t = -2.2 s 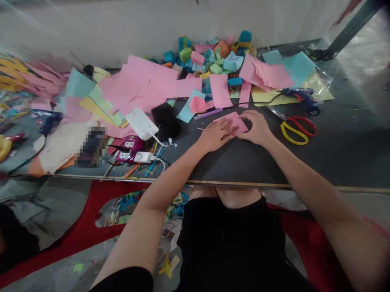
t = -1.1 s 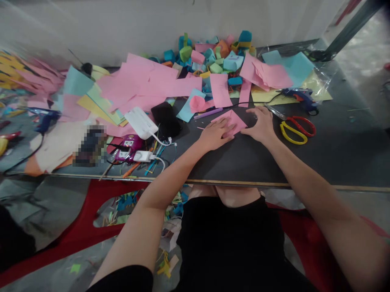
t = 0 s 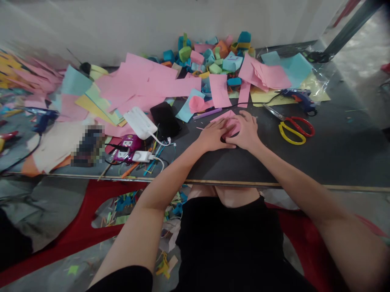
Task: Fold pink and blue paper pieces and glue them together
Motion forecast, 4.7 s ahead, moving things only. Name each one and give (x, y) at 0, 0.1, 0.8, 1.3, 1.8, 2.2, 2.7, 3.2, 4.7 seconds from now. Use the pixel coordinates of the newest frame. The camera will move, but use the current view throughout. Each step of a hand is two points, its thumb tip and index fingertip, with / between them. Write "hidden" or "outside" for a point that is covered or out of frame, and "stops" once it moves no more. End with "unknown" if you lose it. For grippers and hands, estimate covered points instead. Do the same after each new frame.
folded pink paper: (230, 124) (230, 124) (230, 124) (230, 125) (227, 128) (227, 128) (227, 129) (228, 130) (225, 130)
left hand: (234, 147)/(233, 124) (234, 147)/(234, 124) (235, 147)/(233, 123) (227, 138)/(227, 139) (232, 144)/(236, 144) (235, 145)/(239, 142) (224, 133)/(225, 126) (228, 134)/(224, 113) (231, 116)/(231, 119)
right hand: (229, 138)/(231, 119) (229, 138)/(232, 118) (234, 126)/(234, 118) (236, 127)/(234, 126) (236, 126)/(231, 127) (237, 126)/(231, 127) (232, 134)/(230, 128) (237, 124)/(236, 120) (238, 119)/(240, 121)

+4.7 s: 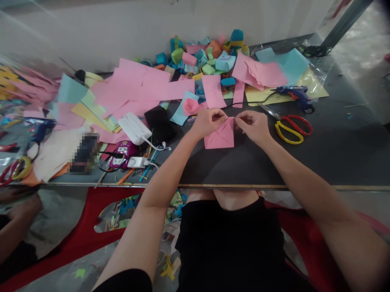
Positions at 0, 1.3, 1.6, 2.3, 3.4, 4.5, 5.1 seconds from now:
folded pink paper: (220, 132) (224, 132) (227, 134) (228, 137) (230, 137) (227, 133) (229, 131)
scissors with red and yellow handles: hidden (274, 123) (255, 123) (247, 135) (248, 137) (268, 123) (268, 123)
left hand: (226, 117)/(226, 120) (222, 114)/(222, 116) (225, 112)/(223, 115) (228, 114)/(224, 118) (227, 113)/(224, 117) (225, 112)/(224, 116) (229, 116)/(226, 111)
right hand: (232, 120)/(235, 122) (279, 133)/(280, 132) (244, 136)/(258, 133) (237, 142)/(250, 145) (235, 141)/(248, 146) (222, 116)/(230, 122) (230, 112)/(233, 120)

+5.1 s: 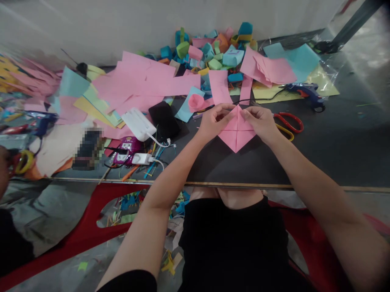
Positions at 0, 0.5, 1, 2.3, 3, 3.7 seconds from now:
folded pink paper: (236, 129) (231, 122) (234, 124) (234, 120) (239, 114) (241, 113)
left hand: (237, 112)/(234, 108) (229, 108)/(226, 107) (233, 112)/(235, 111) (220, 102)/(219, 114) (228, 109)/(219, 89) (228, 119)/(226, 116)
right hand: (239, 109)/(240, 118) (239, 127)/(233, 103) (234, 125)/(236, 96) (248, 104)/(242, 109) (254, 101)/(248, 108) (257, 99)/(248, 104)

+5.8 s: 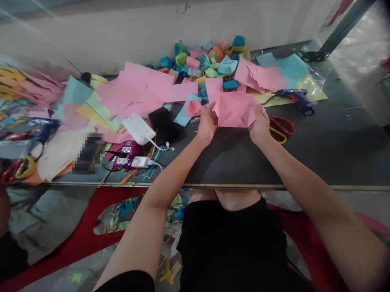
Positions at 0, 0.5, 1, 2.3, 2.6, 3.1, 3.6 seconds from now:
folded pink paper: (234, 109) (229, 117) stops
left hand: (231, 110)/(223, 99) (222, 110)/(220, 113) (222, 113)/(223, 101) (225, 119)/(225, 101) (233, 126)/(230, 113) stops
right hand: (257, 103)/(247, 104) (246, 105)/(232, 109) (228, 122)/(232, 117) (230, 120)/(232, 114) stops

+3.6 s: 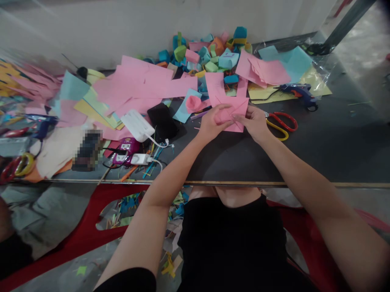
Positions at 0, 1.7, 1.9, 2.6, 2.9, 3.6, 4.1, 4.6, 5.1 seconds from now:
folded pink paper: (232, 114) (225, 112) (224, 111) (225, 118) (228, 121) (234, 132) (230, 132) (228, 133) (228, 130)
left hand: (234, 122)/(230, 108) (201, 105)/(207, 97) (200, 102)/(205, 98) (206, 103)/(211, 101) (208, 104)/(213, 101) (223, 126)/(231, 119) (215, 133)/(226, 127) (221, 145)/(225, 138) (219, 133)/(215, 138)
right hand: (230, 115)/(230, 109) (233, 113)/(240, 97) (232, 117)/(237, 101) (242, 111)/(243, 124) (236, 123)/(239, 125) (242, 125)/(238, 125) (246, 132)/(227, 130) (233, 145)/(230, 137) (237, 132)/(240, 136)

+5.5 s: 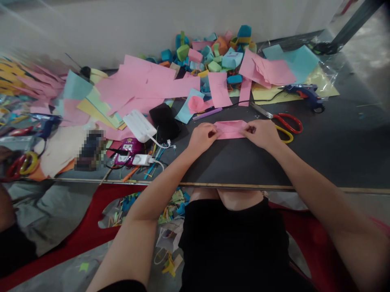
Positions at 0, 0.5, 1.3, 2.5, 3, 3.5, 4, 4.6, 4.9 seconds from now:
folded pink paper: (231, 130) (232, 130) (229, 129) (230, 130) (231, 138) (228, 136) (235, 141) (231, 131) (232, 130)
left hand: (219, 133)/(215, 137) (219, 133)/(214, 137) (225, 151)/(225, 135) (227, 154)/(221, 134) (223, 145)/(218, 141) (224, 143)/(221, 134) (230, 136)/(236, 130) (226, 129)/(232, 128) (226, 128)/(231, 128)
right hand: (239, 131)/(245, 134) (237, 132)/(244, 134) (241, 130)/(235, 126) (238, 153)/(241, 136) (231, 165)/(232, 153) (226, 166)/(223, 163) (239, 155)/(233, 149) (231, 139)/(229, 133) (231, 140)/(227, 130)

